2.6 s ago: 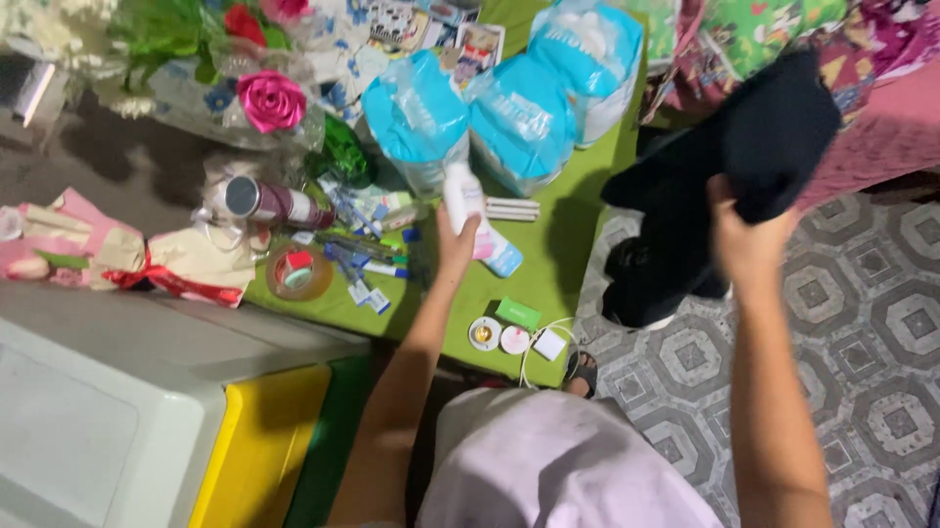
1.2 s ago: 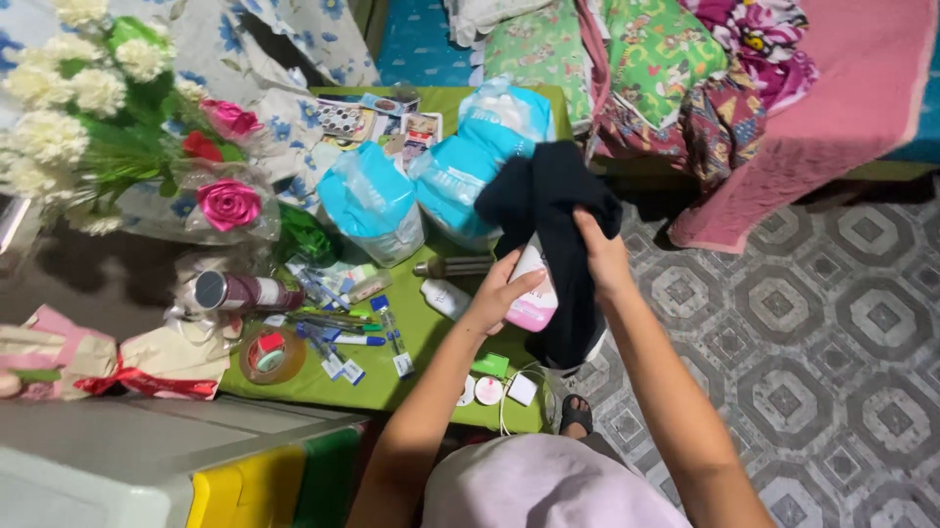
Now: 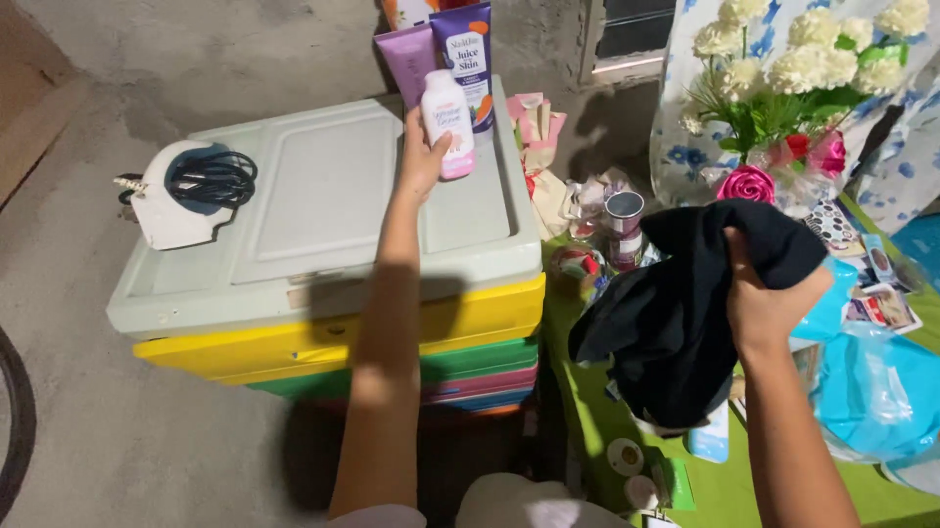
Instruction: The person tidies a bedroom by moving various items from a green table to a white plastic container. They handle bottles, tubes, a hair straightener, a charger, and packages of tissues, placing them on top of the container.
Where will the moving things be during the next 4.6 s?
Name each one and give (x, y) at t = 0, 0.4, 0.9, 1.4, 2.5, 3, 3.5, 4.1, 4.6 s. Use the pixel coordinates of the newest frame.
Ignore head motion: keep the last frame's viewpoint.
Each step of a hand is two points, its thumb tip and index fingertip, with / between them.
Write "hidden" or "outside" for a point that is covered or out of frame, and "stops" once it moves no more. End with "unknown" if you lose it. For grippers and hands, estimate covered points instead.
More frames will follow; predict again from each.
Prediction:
black cloth with white trim: (683, 301) (702, 312) (804, 340) outside outside (881, 508) outside outside outside
white and pink powder bottle: (448, 125) (437, 121) (404, 122) stops
white and blue powder bottle: (709, 433) (709, 433) (709, 433) (709, 433) (709, 418) (818, 437) (909, 476) outside outside
left hand: (449, 132)/(429, 102) (435, 137)/(415, 107) (518, 170)/(507, 123) (710, 388)/(715, 356) (713, 425)/(677, 403) (799, 437)/(800, 435) (912, 463)/(925, 455) outside (914, 405)/(916, 387)
right hand: (733, 236)/(744, 232) (736, 246)/(747, 237) (909, 307)/outside outside outside (824, 516)/(844, 517) outside outside (922, 464)/outside

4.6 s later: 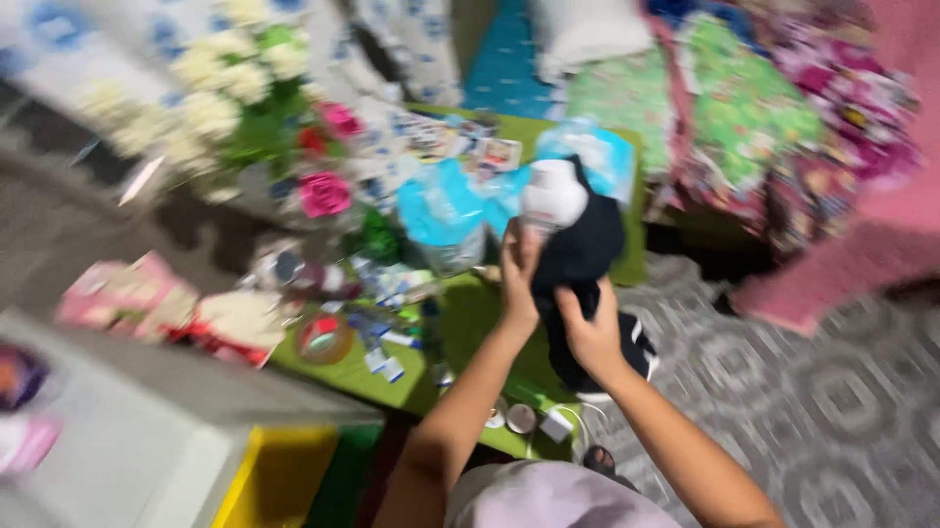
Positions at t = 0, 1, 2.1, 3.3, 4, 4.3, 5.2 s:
black cloth with white trim: (585, 264) (305, 405) (341, 355) (641, 282) (607, 302) (645, 287) (580, 263)
white and blue powder bottle: (549, 205) outside outside (30, 422) stops
small green box: (533, 400) (533, 400) (533, 400) (533, 400) (577, 345) (588, 326) (542, 304)
left hand: (537, 244)/(532, 226) (28, 433)/outside (60, 420)/(33, 455) (491, 364)/(500, 341) (569, 314)/(568, 308) (584, 302)/(588, 303) (525, 284)/(522, 275)
right hand: (566, 282)/(584, 245) (273, 368)/(259, 344) (325, 321)/(311, 291) (746, 250)/(698, 217) (597, 331)/(597, 308) (624, 272)/(626, 268) (552, 289)/(558, 278)

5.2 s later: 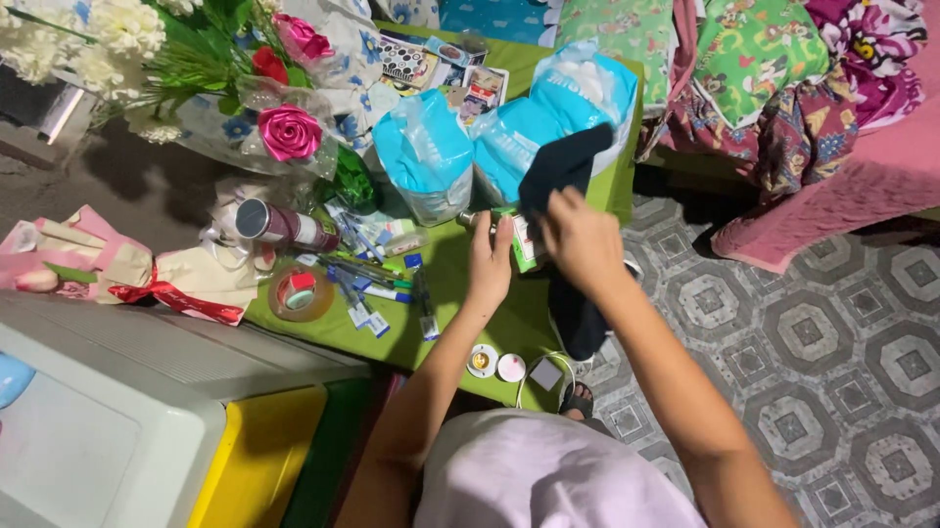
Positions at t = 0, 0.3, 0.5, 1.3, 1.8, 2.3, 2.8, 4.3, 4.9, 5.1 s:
black cloth with white trim: (566, 198) (548, 224) (581, 252) (440, 323) (380, 366) (383, 356) (492, 236) (613, 283) (576, 268) (571, 267)
small green box: (524, 242) (496, 223) (499, 228) (302, 341) outside (9, 445) (21, 458) stops
white bulb socket with brass base: (480, 361) (480, 361) (480, 361) (480, 361) (480, 361) (480, 361) (480, 361) (564, 266) (534, 271) (528, 265)
left hand: (506, 221)/(503, 211) (476, 213)/(473, 203) (452, 214)/(475, 201) (281, 344)/(223, 315) outside (21, 456)/outside (195, 349)/(141, 337) (544, 258)/(564, 255) (562, 286)/(549, 267) (540, 266)/(539, 253)
right hand: (534, 228)/(541, 215) (531, 240)/(536, 230) (572, 181)/(577, 164) (371, 252)/(425, 260) (305, 307)/(329, 290) (320, 286)/(327, 268) (530, 118)/(527, 115) (577, 243)/(581, 232) (571, 269)/(577, 271) (562, 264)/(566, 259)

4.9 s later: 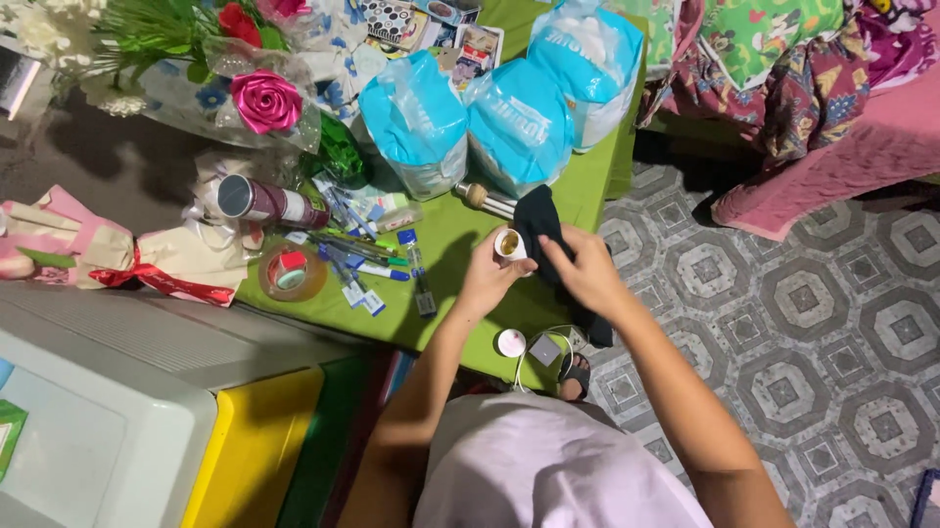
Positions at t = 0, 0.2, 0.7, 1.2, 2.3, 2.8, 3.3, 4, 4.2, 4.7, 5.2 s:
black cloth with white trim: (546, 242) (542, 241) (528, 264) (517, 361) (455, 355) (615, 273) (590, 320) (549, 343) (529, 365) (427, 449) (426, 403)
white bulb socket with brass base: (508, 246) (503, 240) (480, 235) (414, 257) (41, 506) stops
small white jar with pink lid: (510, 343) (510, 343) (510, 343) (510, 343) (510, 343) (527, 329) (523, 275) (504, 262) (483, 268) (18, 438) (22, 393)
left hand: (534, 261)/(522, 242) (513, 241)/(513, 228) (497, 260)/(497, 216) (438, 271)/(409, 240) (138, 373)/(107, 358) (526, 346)/(530, 322) (545, 286)/(526, 251) (521, 282)/(491, 238) (500, 290)/(470, 248) (99, 398)/outside (60, 390)/outside
right hand: (541, 243)/(548, 245) (532, 238)/(537, 233) (526, 258)/(522, 243) (506, 241)/(499, 222) (503, 202)/(502, 193) (646, 193)/(671, 199) (562, 293)/(564, 279) (518, 256)/(522, 245) (500, 257)/(516, 249) (415, 234)/(429, 227) (414, 201)/(433, 200)

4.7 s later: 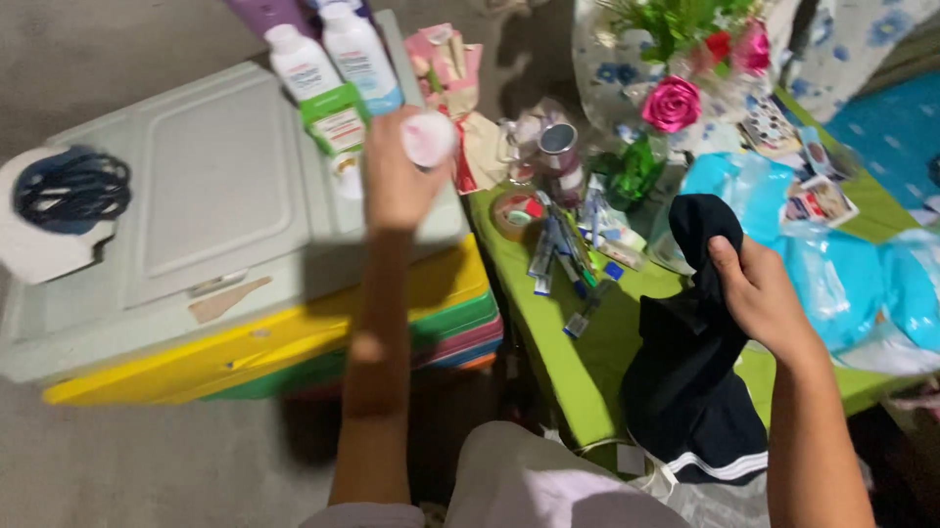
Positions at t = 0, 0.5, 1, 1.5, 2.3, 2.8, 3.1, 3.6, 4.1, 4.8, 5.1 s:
black cloth with white trim: (698, 352) (701, 337) (840, 385) (938, 519) (809, 397) (697, 412) stops
small white jar with pink lid: (426, 139) (390, 127) (390, 156) stops
white charger plug: (630, 459) (630, 459) (630, 459) (650, 466) (623, 300) (633, 319) (645, 326) (623, 355) stops
white charging cable: (616, 440) (616, 440) (616, 440) (654, 464) (634, 277) (634, 331) (666, 376) (769, 330) (688, 307) (625, 310) (647, 303)
left hand: (455, 160)/(425, 116) (391, 144)/(378, 111) (624, 273)/(640, 253) (641, 464)/(683, 463) (638, 320)/(639, 286) (638, 345)/(644, 317) (645, 343)/(649, 321) (628, 363)/(635, 325) (687, 280)/(692, 302) (653, 353)/(662, 318) (647, 343)/(651, 327)
right hand: (714, 243)/(712, 251) (729, 223)/(729, 237) outside outside outside (675, 353)/(715, 312) (718, 338)/(720, 350) (798, 329)/(789, 337) (740, 299)/(736, 298) (634, 297)/(624, 266) (666, 268)/(672, 266)

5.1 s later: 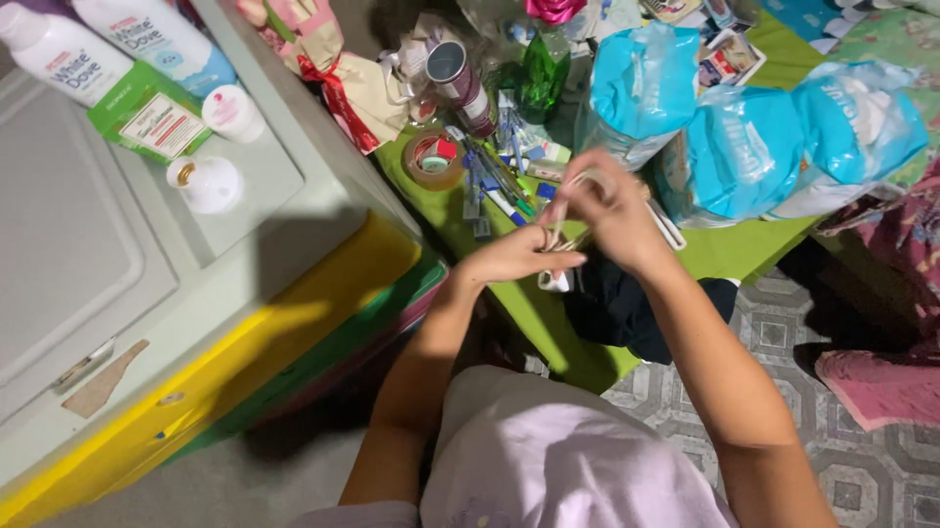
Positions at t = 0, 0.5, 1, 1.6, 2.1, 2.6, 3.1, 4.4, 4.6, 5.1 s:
white charger plug: (554, 280) (554, 280) (560, 275) (455, 190) (222, 193) (238, 233) (240, 224) (245, 212) stops
white charging cable: (566, 220) (524, 211) (334, 241) (285, 174) (259, 220) (191, 257) (261, 238) (226, 198) stops
left hand: (573, 262)/(575, 244) (488, 169)/(516, 179) (353, 215)/(351, 229) (288, 172)/(278, 172) (287, 227)/(284, 217) (293, 266)/(257, 263) (258, 253)/(255, 246) (216, 233)/(231, 219) (385, 204)/(399, 196) (580, 234)/(595, 225)
right hand: (568, 183)/(574, 180) (552, 222)/(556, 214) (561, 292)/(550, 265) (459, 218)/(463, 167) (235, 208)/(211, 161) (256, 247)/(210, 219) (250, 232)/(214, 205) (289, 226)/(259, 201) (411, 202)/(392, 173) (648, 238)/(649, 222)

